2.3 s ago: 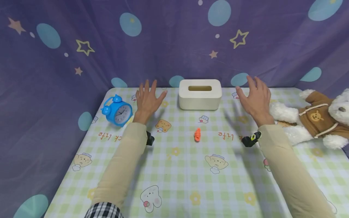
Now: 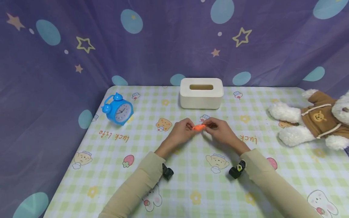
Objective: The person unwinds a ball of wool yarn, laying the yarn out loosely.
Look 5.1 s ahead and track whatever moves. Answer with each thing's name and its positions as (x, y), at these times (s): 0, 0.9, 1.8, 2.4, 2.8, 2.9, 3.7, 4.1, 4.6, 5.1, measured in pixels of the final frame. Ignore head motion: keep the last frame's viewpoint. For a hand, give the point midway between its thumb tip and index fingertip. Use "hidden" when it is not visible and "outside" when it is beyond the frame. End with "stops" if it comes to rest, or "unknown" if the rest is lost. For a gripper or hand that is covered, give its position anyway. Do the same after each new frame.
small orange ball of yarn: (199, 128) (198, 121) (196, 118) (192, 118) (187, 116) (187, 116) (183, 114) (181, 113) stops
left hand: (193, 130) (191, 120) (187, 117) (184, 118) (179, 115) (179, 115) (175, 113) (173, 112) stops
right hand: (199, 127) (199, 119) (198, 118) (207, 114) (216, 114) (217, 114) (237, 114) (248, 117) (259, 117) (246, 125)

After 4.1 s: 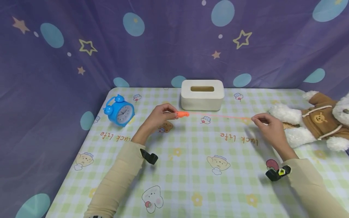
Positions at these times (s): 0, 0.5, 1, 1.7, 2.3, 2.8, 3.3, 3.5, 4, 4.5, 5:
right hand: (249, 118) (260, 118) (247, 127) (236, 118) (203, 114) (185, 114) (183, 115) (183, 115) (192, 112) (206, 110) (218, 108)

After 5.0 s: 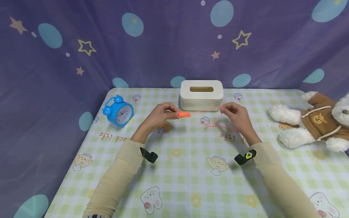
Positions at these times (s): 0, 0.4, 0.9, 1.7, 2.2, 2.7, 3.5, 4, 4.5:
right hand: (217, 109) (229, 107) (245, 107) (263, 107) (252, 115) (245, 116) (208, 115) (189, 119) (189, 117)

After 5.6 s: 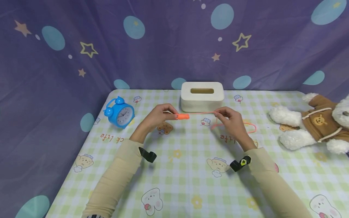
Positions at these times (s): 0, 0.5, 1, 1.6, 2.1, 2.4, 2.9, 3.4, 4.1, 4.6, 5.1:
right hand: (211, 113) (220, 110) (231, 109) (246, 105) (259, 105) (266, 104) (272, 104) (256, 115) (236, 113) (204, 116) (188, 124)

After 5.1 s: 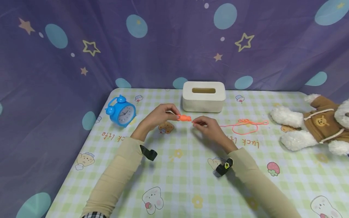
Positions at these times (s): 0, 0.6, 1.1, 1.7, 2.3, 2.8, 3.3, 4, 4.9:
right hand: (189, 124) (197, 117) (208, 114) (225, 112) (244, 111) (259, 110) (263, 111) (249, 119) (208, 116)

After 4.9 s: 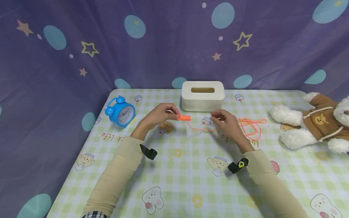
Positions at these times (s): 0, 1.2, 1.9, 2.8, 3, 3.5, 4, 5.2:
right hand: (207, 116) (187, 128) (202, 119) (217, 114) (221, 113) (232, 111) (246, 109) (275, 106)

